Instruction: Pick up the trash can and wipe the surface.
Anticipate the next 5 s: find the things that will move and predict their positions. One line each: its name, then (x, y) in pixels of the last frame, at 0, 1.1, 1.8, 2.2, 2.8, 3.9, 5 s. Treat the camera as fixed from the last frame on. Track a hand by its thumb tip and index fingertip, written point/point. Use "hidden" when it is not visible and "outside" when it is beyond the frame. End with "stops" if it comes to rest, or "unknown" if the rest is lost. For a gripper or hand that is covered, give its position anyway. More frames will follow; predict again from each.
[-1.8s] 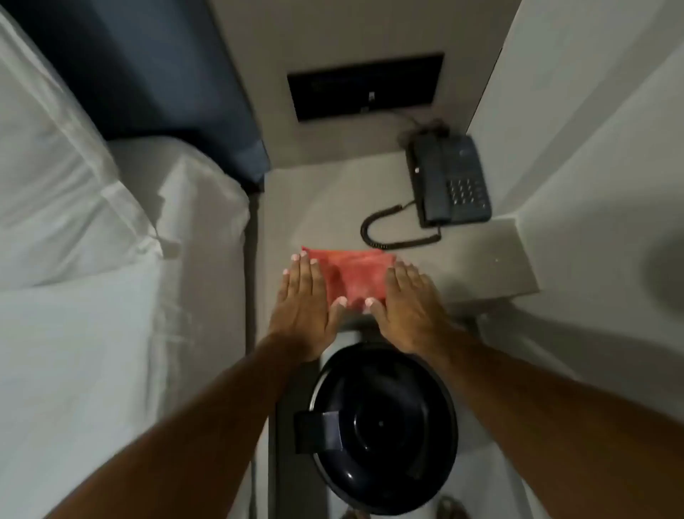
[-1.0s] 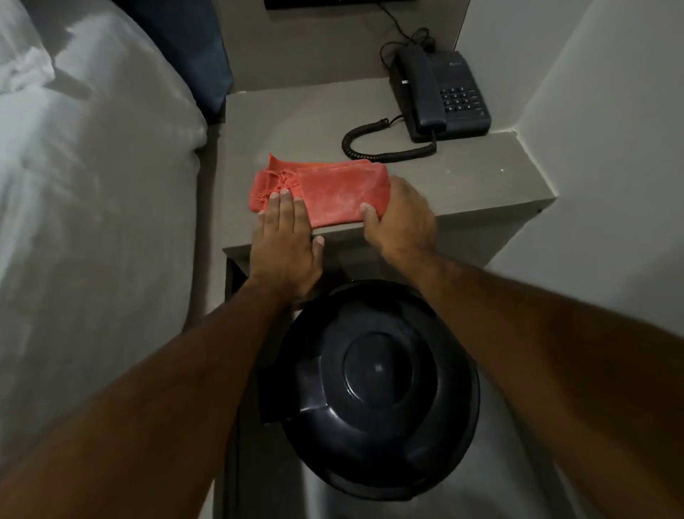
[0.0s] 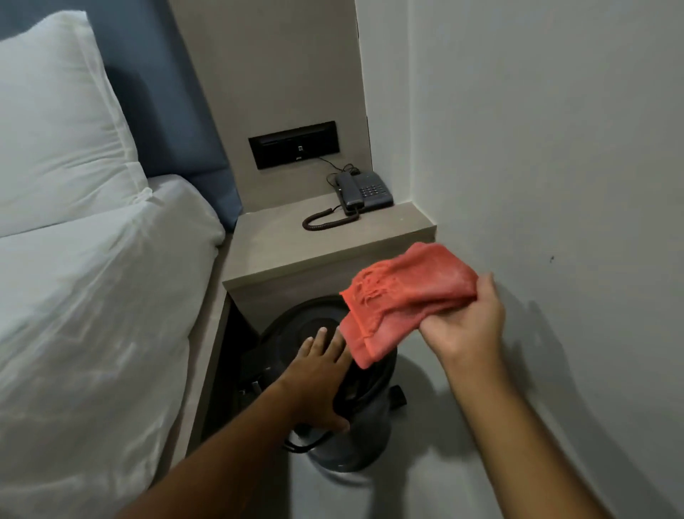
red cloth rag: (406, 295) (432, 411) (394, 373) (357, 432) (366, 382) (422, 407) (438, 428)
black pedal trash can: (333, 387) (350, 413) (352, 413) (358, 397) (349, 401) (343, 402) (350, 378)
left hand: (347, 426)/(358, 340) (351, 355)/(344, 313) (366, 333)/(349, 315) (360, 335)/(344, 315) (354, 323)/(335, 310) (341, 320)/(323, 320) (370, 344)/(348, 308)
right hand: (474, 265)/(430, 256) (422, 402)/(417, 399) (345, 376)/(366, 337) (338, 498)/(311, 455) (317, 413)/(328, 359) (402, 407)/(416, 387) (400, 390)/(416, 370)

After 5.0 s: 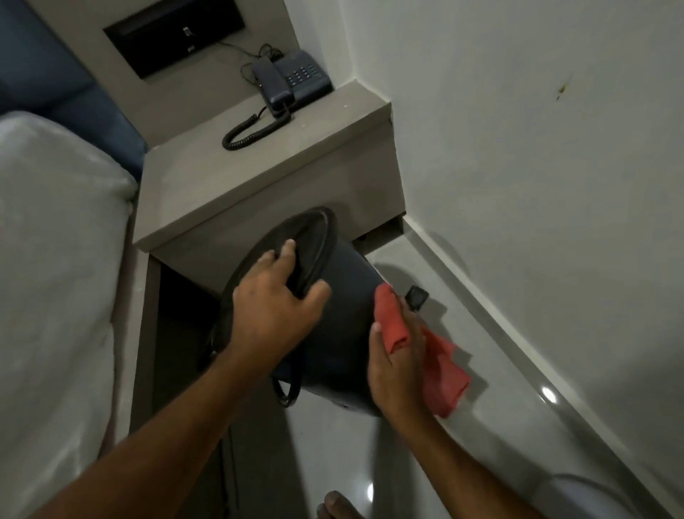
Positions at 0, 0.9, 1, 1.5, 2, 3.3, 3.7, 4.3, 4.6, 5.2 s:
red cloth rag: (425, 355) (421, 415) (421, 420) (433, 361) (380, 305) (362, 313) (395, 285) (388, 266) (396, 313) (384, 269)
black pedal trash can: (318, 319) (303, 305) (301, 306) (299, 352) (323, 346) (327, 324) (321, 326) (322, 329) (319, 322) (299, 318)
left hand: (323, 280)/(288, 240) (353, 327)/(316, 249) (353, 331)/(315, 251) (245, 379)/(243, 297) (276, 360)/(267, 276) (291, 317)/(279, 240) (291, 316)/(279, 240) (290, 337)/(276, 249) (306, 325)/(282, 246) (352, 362)/(301, 269)
right hand: (375, 322)/(392, 292) (436, 382)/(414, 384) (435, 385)/(416, 388) (417, 349)/(413, 337) (311, 259)/(311, 264) (303, 321)/(320, 271) (352, 242)/(349, 260) (380, 265)/(373, 282) (349, 294)/(360, 279) (402, 226)/(379, 239)

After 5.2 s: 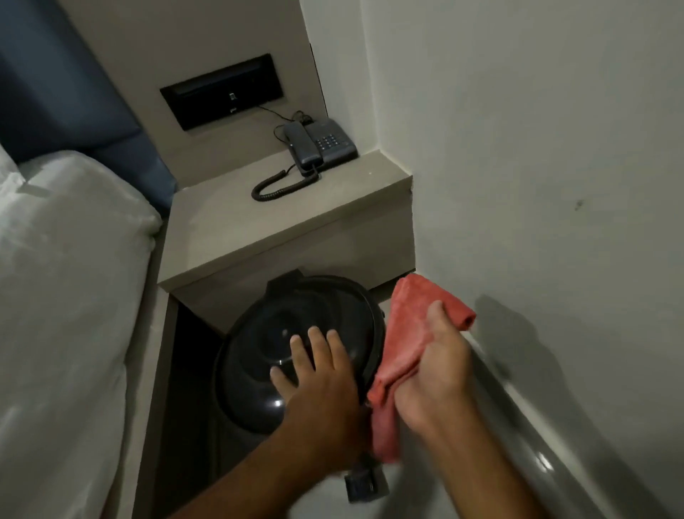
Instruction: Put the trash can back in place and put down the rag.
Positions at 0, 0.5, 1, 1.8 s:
red cloth rag: (409, 337) (148, 12) outside (227, 203)
black pedal trash can: (308, 369) (348, 394) stops
left hand: (371, 429)/(326, 328) outside/(167, 95) unknown
right hand: (431, 300)/(403, 305) outside unknown

